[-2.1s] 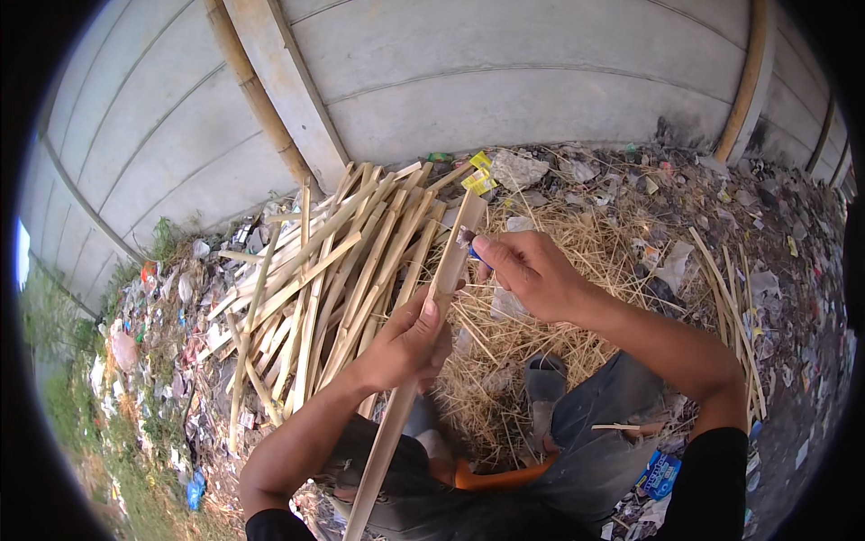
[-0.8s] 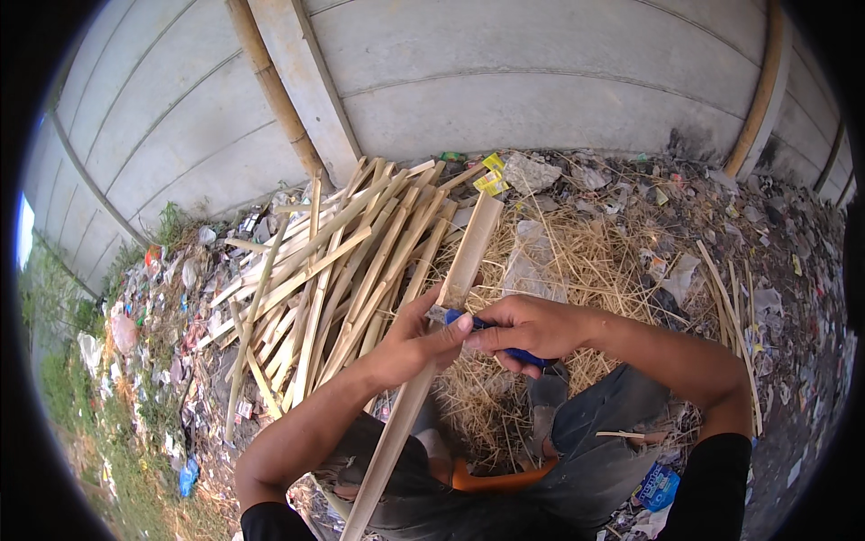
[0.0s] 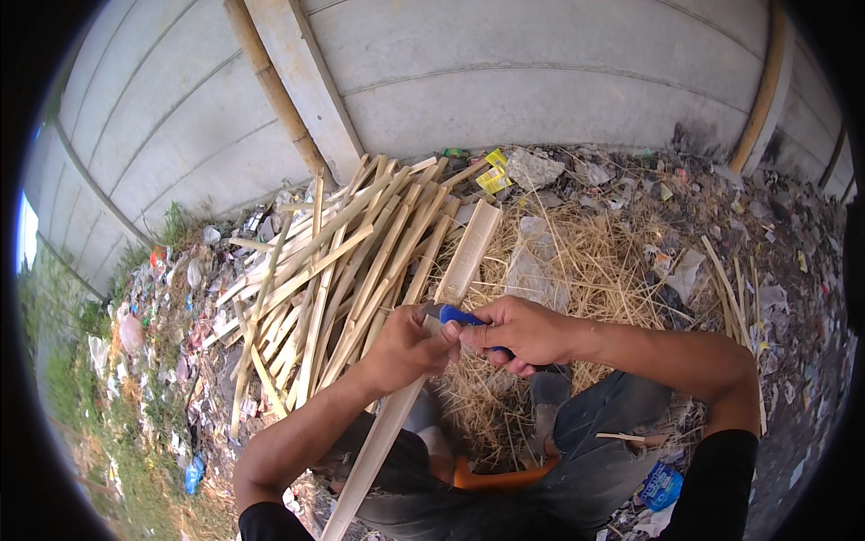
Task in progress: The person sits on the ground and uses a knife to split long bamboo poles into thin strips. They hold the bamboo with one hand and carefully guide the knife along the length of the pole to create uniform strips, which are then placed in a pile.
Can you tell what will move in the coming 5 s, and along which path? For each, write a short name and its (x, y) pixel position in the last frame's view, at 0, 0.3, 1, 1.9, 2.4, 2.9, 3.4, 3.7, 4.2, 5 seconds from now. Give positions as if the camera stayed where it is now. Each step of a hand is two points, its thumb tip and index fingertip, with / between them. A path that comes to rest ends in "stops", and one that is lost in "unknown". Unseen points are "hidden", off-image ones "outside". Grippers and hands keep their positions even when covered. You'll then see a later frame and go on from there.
long split bamboo strip: (407, 388) (416, 379) (408, 385) (408, 390) (415, 385) (412, 386) (411, 389) (412, 391) (419, 391) (415, 409)
blue utility knife: (484, 333) (488, 317) (482, 324) (477, 323) (489, 320) (491, 318) (475, 309) (503, 279) (500, 300) (573, 216)
left hand: (454, 313)/(455, 342) (451, 287)/(462, 293) (458, 302)/(469, 286) (466, 300)/(459, 316) (467, 308)/(466, 312) (469, 304)/(462, 301) (461, 294)/(452, 305) (470, 310)/(457, 308) (482, 327)/(471, 327) (489, 361)/(464, 370)
right hand: (457, 320)/(466, 349) (462, 301)/(476, 334) (458, 302)/(483, 339) (456, 297)/(474, 333) (461, 298)/(490, 334) (464, 299)/(495, 331) (457, 287)/(475, 325) (489, 251)/(515, 291) (474, 313)/(514, 325) (549, 214)/(579, 252)

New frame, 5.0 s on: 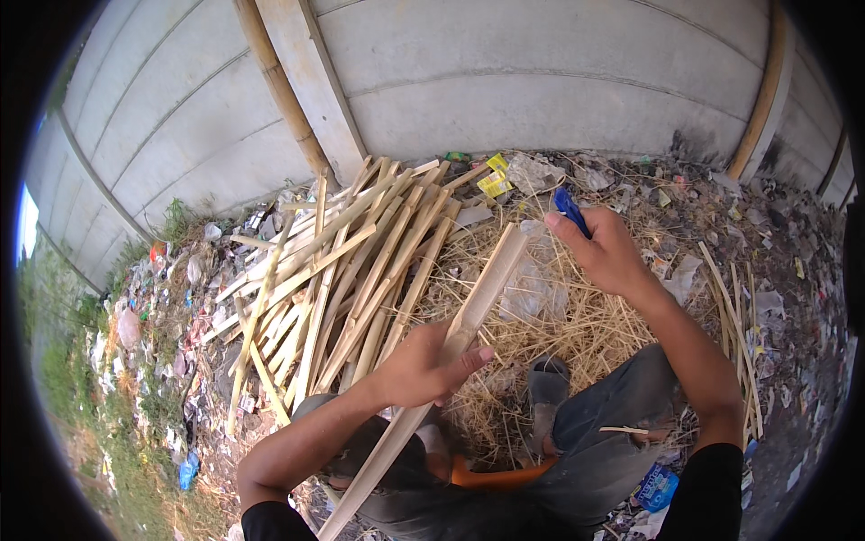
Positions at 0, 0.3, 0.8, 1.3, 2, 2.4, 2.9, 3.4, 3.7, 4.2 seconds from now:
long split bamboo strip: (419, 400) (420, 393) (420, 389) (417, 381) (420, 379) (418, 375) (406, 358) (396, 349) (414, 357) (426, 371)
blue utility knife: (574, 216) (543, 253) (513, 280) (511, 255) (554, 222) (532, 256) (504, 308) (508, 304) (500, 292) (508, 272)
left hand: (493, 353)/(468, 363) (488, 340)/(472, 320) (482, 347)/(469, 315) (463, 323)/(451, 296) (461, 331)/(451, 297) (461, 326)/(450, 292) (467, 305)/(447, 282) (442, 297)/(428, 270) (457, 310)/(452, 284) (468, 340)/(469, 302)
right hand: (552, 214)/(579, 251) (518, 259)/(545, 281) (494, 282)/(523, 287) (485, 275)/(520, 288) (531, 219)/(555, 242) (509, 267)/(535, 259) (503, 326)/(514, 305) (503, 325)/(521, 303) (481, 308)/(511, 304) (495, 284)/(523, 286)

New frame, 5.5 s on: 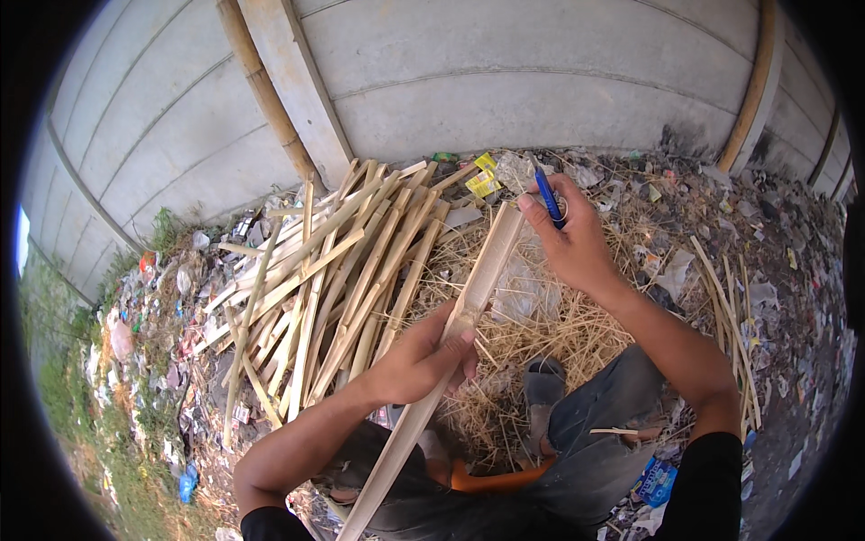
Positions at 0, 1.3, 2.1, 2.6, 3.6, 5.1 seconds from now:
long split bamboo strip: (435, 379) (426, 384) (421, 377) (427, 380) (445, 328) (437, 324)
blue utility knife: (550, 200) (510, 267) (471, 266) (506, 267) (482, 296) (589, 299)
left hand: (473, 334)/(481, 319) (472, 330)/(473, 317) (463, 323)/(459, 309) (472, 327)/(472, 307) (466, 316)/(471, 314) (449, 323)/(463, 338)
right hand: (529, 198)/(536, 207) (493, 253)/(504, 264) (473, 262)/(496, 280) (466, 268)/(499, 285) (468, 309)/(498, 307) (602, 318)/(607, 287)

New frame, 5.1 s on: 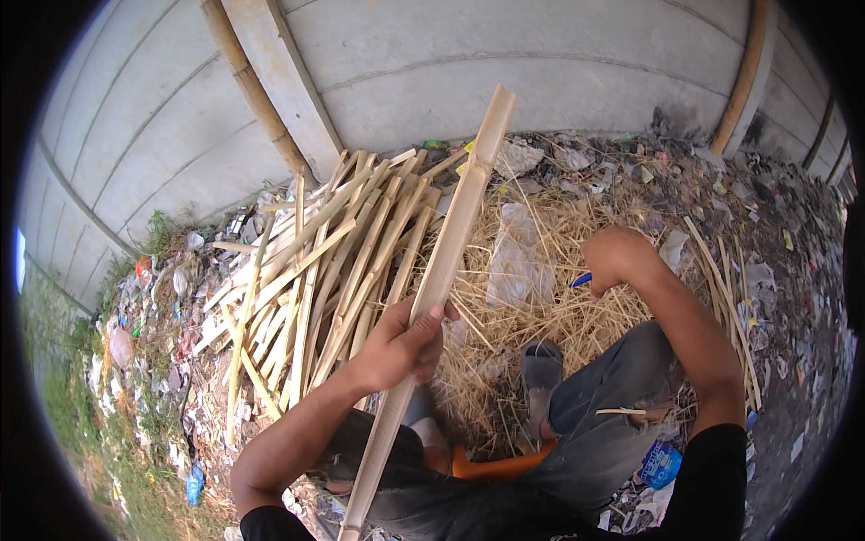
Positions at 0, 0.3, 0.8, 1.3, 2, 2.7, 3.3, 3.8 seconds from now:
long split bamboo strip: (428, 308) (430, 307) (425, 304) (433, 307) (453, 324) (435, 312) (440, 319) (432, 314)
blue utility knife: (582, 280) (569, 253) (552, 262) (473, 280) (592, 156) (474, 281) (544, 186) (484, 260)
left hand: (440, 307)/(455, 322) (438, 305)/(455, 321) (435, 295)/(451, 316) (452, 294)/(458, 319) (457, 344)/(457, 365) (451, 304)/(454, 300) (456, 328)/(457, 301) (443, 320)/(437, 283)
right hand: (596, 298)/(600, 267) (567, 266)/(594, 264) (555, 260)/(567, 252) (460, 289)/(499, 294) (589, 145)/(603, 183) (456, 294)/(493, 291) (530, 198)/(554, 228) (465, 280)/(505, 282)

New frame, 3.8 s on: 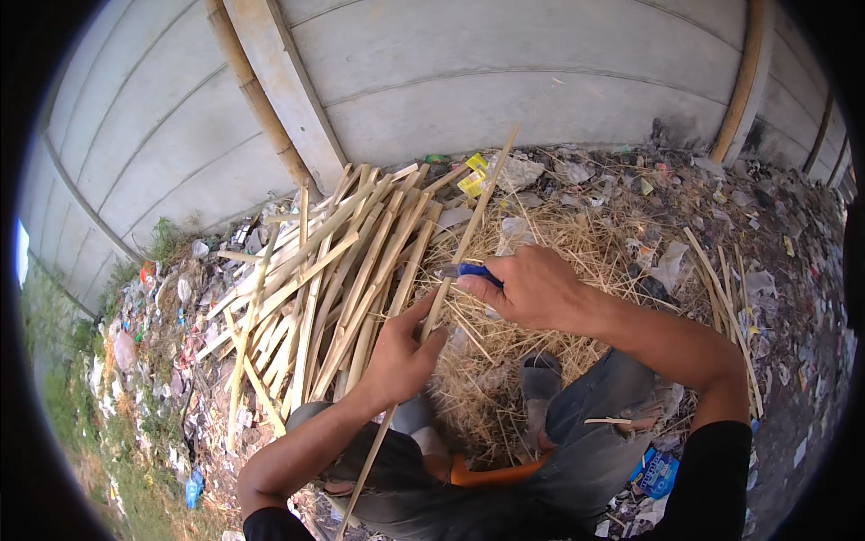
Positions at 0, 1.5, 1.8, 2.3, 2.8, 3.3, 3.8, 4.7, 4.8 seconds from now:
long split bamboo strip: (430, 325) (417, 350) (439, 338) (449, 311) (487, 307) (468, 298) (501, 271) (418, 288) (413, 284)
blue utility knife: (480, 273) (504, 202) (558, 152) (557, 196) (581, 175) (529, 227) (568, 184) (443, 286) (438, 279)
left hand: (440, 330)/(436, 294) (432, 337)/(432, 296) (432, 366)/(439, 324) (445, 321)/(464, 307) (465, 363)/(487, 355) (454, 346)/(473, 335) (468, 377)/(477, 344) (427, 321)/(415, 312) (423, 319)/(410, 308)
right hand: (461, 292)/(501, 294) (492, 207)/(527, 233) (544, 168)/(572, 202) (528, 176)/(534, 205) (570, 138)/(564, 158) (490, 222)/(507, 241) (547, 158)/(529, 172) (463, 292)/(470, 281) (460, 286)/(468, 273)

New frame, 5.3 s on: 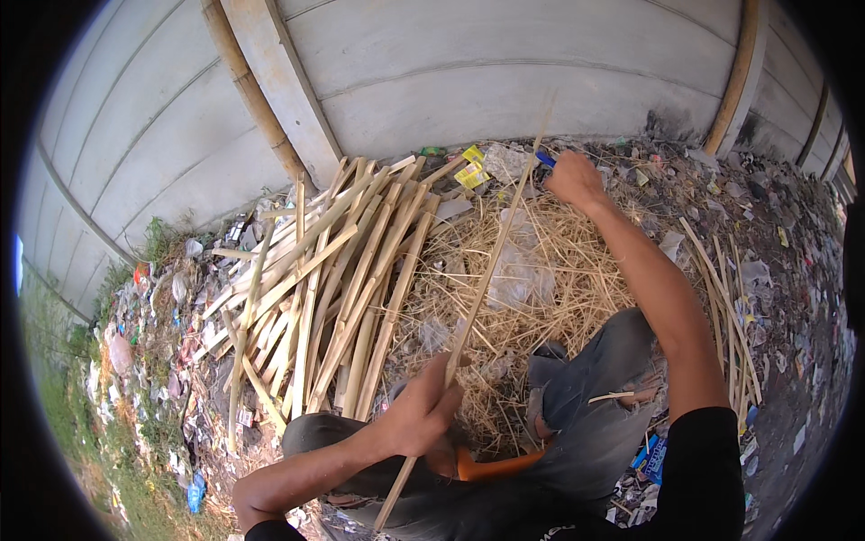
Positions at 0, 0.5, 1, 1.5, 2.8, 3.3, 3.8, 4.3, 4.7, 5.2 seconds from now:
long split bamboo strip: (476, 306) (496, 321) (414, 259) (424, 279) (523, 351) (414, 253) (395, 245) (455, 283) (415, 245) (416, 258)
blue utility knife: (546, 160) (631, 171) (447, 283) (441, 244) (689, 206) (491, 197) (421, 245) (496, 197) (441, 273) (438, 246)
left hand: (456, 392)/(462, 364) (455, 424)/(466, 399) (430, 312)/(425, 322) (443, 324)/(449, 313) (435, 459)/(449, 440) (430, 319)/(422, 300) (414, 294)/(401, 276) (455, 340)/(447, 316) (429, 297)/(419, 281) (429, 310)/(416, 297)
right hand: (553, 184)/(562, 177) (621, 190)/(633, 197) (468, 293)/(479, 291) (471, 246)/(481, 240) (683, 215)/(690, 217) (492, 210)/(512, 217) (441, 247)/(450, 246) (503, 217)/(515, 218) (460, 284)/(473, 282) (465, 246)/(472, 239)

